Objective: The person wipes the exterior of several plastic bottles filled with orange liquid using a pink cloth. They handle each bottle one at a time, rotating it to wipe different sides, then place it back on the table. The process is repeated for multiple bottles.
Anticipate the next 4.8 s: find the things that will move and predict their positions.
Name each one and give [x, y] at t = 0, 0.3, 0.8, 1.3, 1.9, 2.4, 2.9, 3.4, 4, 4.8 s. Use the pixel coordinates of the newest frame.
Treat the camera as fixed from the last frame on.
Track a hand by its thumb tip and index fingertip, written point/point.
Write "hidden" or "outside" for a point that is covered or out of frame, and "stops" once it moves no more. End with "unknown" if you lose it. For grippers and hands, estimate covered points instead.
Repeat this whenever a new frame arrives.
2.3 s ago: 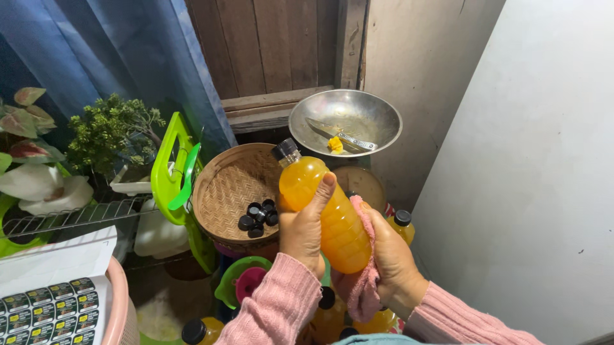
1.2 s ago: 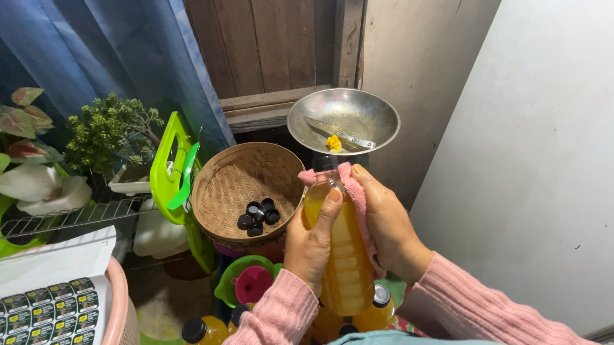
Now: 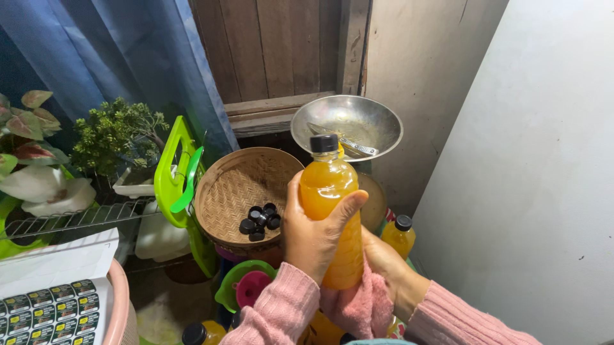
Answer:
pink cloth: [363, 305] [366, 305] [353, 192] [370, 238] [358, 301] [359, 301] [361, 239] [385, 231] [355, 305] [353, 190]
black-capped bottle of orange liquid: [333, 216] [329, 217] [327, 228] [336, 221] [344, 207] [332, 215] [329, 233] [347, 247] [335, 214] [339, 242]
left hand: [361, 197]/[323, 172] [349, 196]/[317, 172] [334, 198]/[312, 191] [340, 194]/[324, 180] [346, 186]/[333, 160] [341, 182]/[319, 174] [335, 200]/[329, 188] [365, 227]/[353, 185] [364, 207]/[331, 165] [364, 245]/[331, 198]
right hand: [342, 215]/[320, 227] [343, 226]/[329, 239] [370, 184]/[345, 171] [363, 182]/[327, 189] [352, 206]/[318, 214] [355, 213]/[335, 214] [361, 185]/[332, 192] [361, 163]/[337, 170] [328, 225]/[308, 240] [354, 164]/[339, 174]

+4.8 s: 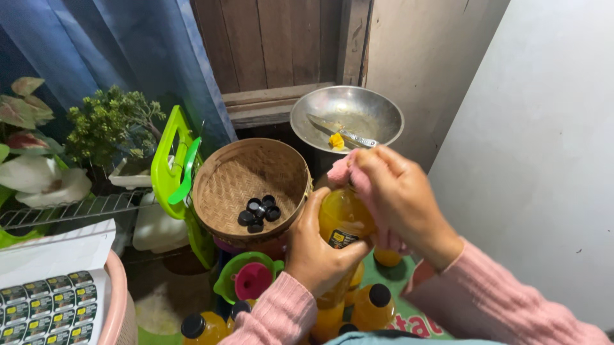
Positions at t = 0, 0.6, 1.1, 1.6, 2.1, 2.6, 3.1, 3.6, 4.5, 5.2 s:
pink cloth: [357, 182] [417, 163] [448, 235] [417, 296] [401, 319] [394, 191] [405, 230] [435, 194] [333, 214] [390, 171]
black-capped bottle of orange liquid: [342, 235] [394, 215] [434, 265] [412, 306] [404, 318] [399, 324] stops
black-capped bottle of orange liquid: [388, 255] [388, 255] [388, 255] [388, 255] [388, 255] [393, 230] [394, 249] [390, 215] [313, 232] [328, 239]
left hand: [366, 239]/[334, 190] [406, 238]/[362, 170] [376, 316]/[372, 269] [368, 327]/[369, 278] [366, 324]/[366, 277] [366, 327]/[357, 279] [374, 291]/[363, 268] [403, 270]/[365, 197] [309, 199]/[333, 218] [331, 205]/[346, 207]
right hand: [358, 156]/[342, 166] [393, 178]/[392, 157] [435, 246]/[441, 228] [411, 311]/[411, 285] [394, 334]/[389, 304] [380, 202]/[387, 189] [399, 233]/[402, 216] [407, 189]/[405, 178] [321, 247]/[331, 192] [411, 108]/[381, 120]

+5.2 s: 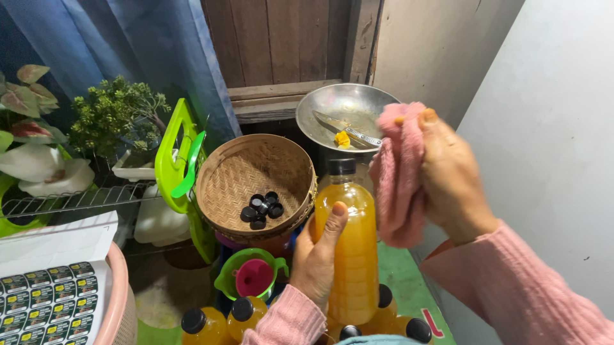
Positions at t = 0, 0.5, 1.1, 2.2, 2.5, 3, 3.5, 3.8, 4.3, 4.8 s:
pink cloth: [400, 174] [345, 191] [389, 191] [399, 218] [347, 208] [373, 229] [395, 237] [390, 236] [391, 232] [399, 243]
black-capped bottle of orange liquid: [346, 244] [338, 246] [364, 253] [369, 260] [337, 247] [348, 254] [364, 269] [358, 260] [361, 263] [366, 264]
left hand: [339, 207]/[352, 208] [327, 207]/[342, 200] [346, 213]/[380, 223] [356, 221]/[382, 233] [319, 204]/[345, 216] [320, 204]/[350, 219] [336, 215]/[378, 241] [390, 254]/[347, 236] [379, 251]/[360, 222] [376, 245]/[353, 216]
right hand: [424, 111]/[393, 122] [337, 209]/[342, 170] [378, 134]/[356, 156] [387, 162]/[351, 179] [326, 229]/[348, 174] [332, 182]/[323, 194] [354, 190]/[344, 198] [345, 192]/[342, 195] [349, 192]/[343, 194] [371, 197]/[340, 206]

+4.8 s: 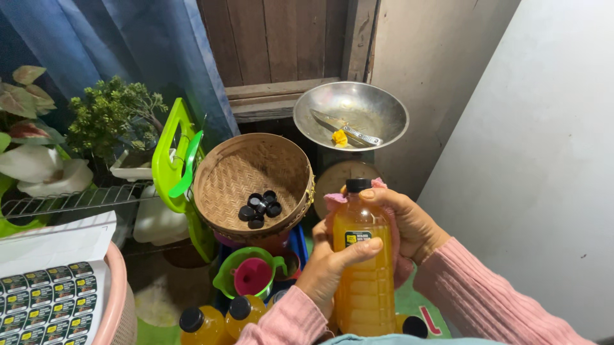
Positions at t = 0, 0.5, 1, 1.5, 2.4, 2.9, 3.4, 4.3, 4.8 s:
pink cloth: [395, 240] [384, 242] [352, 277] [357, 290] [353, 291] [368, 277] [397, 223] [424, 201] [387, 213]
black-capped bottle of orange liquid: [363, 261] [345, 248] [320, 214] [322, 203] [321, 206] [321, 217] [358, 242] [375, 203] [346, 241]
left hand: [373, 241]/[350, 213] [367, 218]/[323, 201] [341, 187]/[312, 184] [349, 183]/[304, 170] [345, 184]/[305, 172] [337, 189]/[309, 187] [381, 224]/[353, 197] [344, 238]/[329, 221] [318, 239]/[358, 246]
right hand: [367, 194]/[336, 203] [351, 166]/[334, 182] [356, 212]/[330, 235] [346, 218]/[324, 237] [340, 224]/[320, 238] [357, 214]/[351, 225] [350, 181]/[332, 178] [387, 159]/[386, 157] [375, 142]/[364, 163]

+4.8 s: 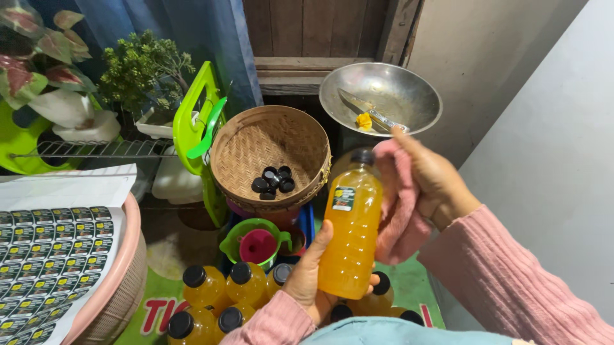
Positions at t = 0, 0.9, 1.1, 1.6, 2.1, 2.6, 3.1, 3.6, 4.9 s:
pink cloth: [398, 206] [345, 183] [345, 201] [347, 174] [299, 279] [382, 201] [341, 227] [363, 158] [327, 208]
black-capped bottle of orange liquid: [351, 228] [337, 213] [331, 215] [326, 238] [303, 217] [373, 250] [339, 197] [330, 205] [325, 223]
left hand: [323, 222]/[364, 235] [320, 220]/[342, 216] [309, 214]/[340, 210] [306, 212]/[334, 221] [297, 226]/[333, 225] [329, 234]/[357, 222] [319, 193]/[355, 194] [304, 178]/[340, 187] [304, 206]/[336, 198]
right hand: [397, 130]/[382, 151] [355, 194]/[348, 160] [348, 231]/[349, 189] [414, 124]/[405, 127] [316, 307]/[311, 249] [399, 208]/[397, 167] [341, 274]/[341, 231] [363, 165]/[355, 153] [334, 248]/[332, 215]

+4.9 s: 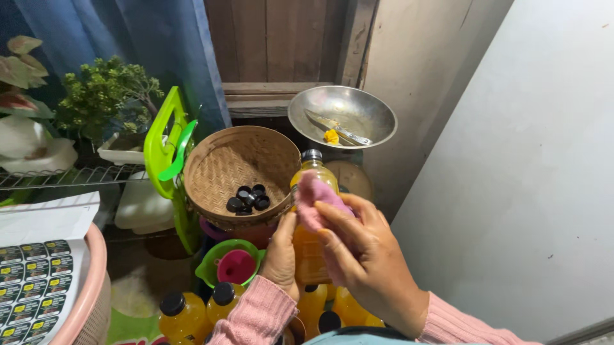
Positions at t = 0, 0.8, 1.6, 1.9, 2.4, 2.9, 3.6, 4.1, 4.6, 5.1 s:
pink cloth: [319, 201] [347, 190] [336, 230] [317, 178] [338, 209] [310, 186] [343, 213] [328, 188] [323, 209] [331, 263]
black-capped bottle of orange liquid: [315, 220] [325, 221] [299, 211] [316, 224] [306, 213] [312, 229] [311, 231] [314, 240] [291, 216] [280, 195]
left hand: [295, 204]/[322, 198] [311, 208]/[312, 194] [296, 194]/[292, 183] [302, 202]/[309, 179] [300, 193]/[312, 177] [293, 195]/[307, 176] [303, 206]/[313, 195] [313, 208]/[321, 187] [288, 184]/[302, 173] [286, 174]/[267, 158]
right hand: [328, 236]/[324, 207] [349, 184]/[337, 173] [338, 225]/[327, 213] [323, 211]/[323, 180] [340, 195]/[321, 192] [316, 221]/[317, 188] [339, 188]/[321, 194] [328, 183]/[319, 174] [323, 205]/[312, 203] [328, 217]/[298, 227]

